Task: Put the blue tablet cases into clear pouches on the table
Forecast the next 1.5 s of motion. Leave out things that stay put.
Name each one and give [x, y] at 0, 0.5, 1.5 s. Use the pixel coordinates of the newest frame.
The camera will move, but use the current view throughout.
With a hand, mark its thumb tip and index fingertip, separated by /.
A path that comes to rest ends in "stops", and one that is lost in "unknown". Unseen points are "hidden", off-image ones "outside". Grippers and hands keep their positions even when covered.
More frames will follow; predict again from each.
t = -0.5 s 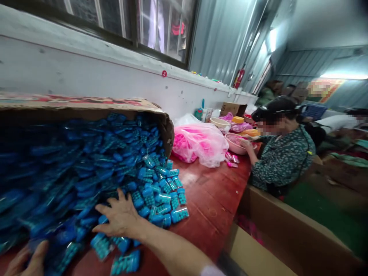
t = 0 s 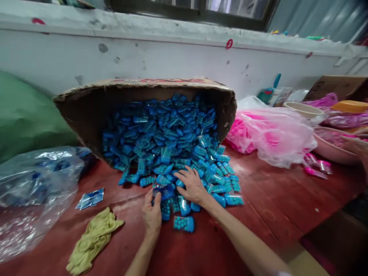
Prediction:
blue printed plastic pouch: [164, 191] [147, 215] outside
bunch of blue tablet cases: [187, 196] [181, 210] [160, 224]
left hand: [158, 194]/[157, 190] [140, 219]/[140, 215] [98, 274]/[109, 269]
right hand: [178, 189]/[174, 175] [171, 215]/[166, 205] [122, 257]/[119, 256]

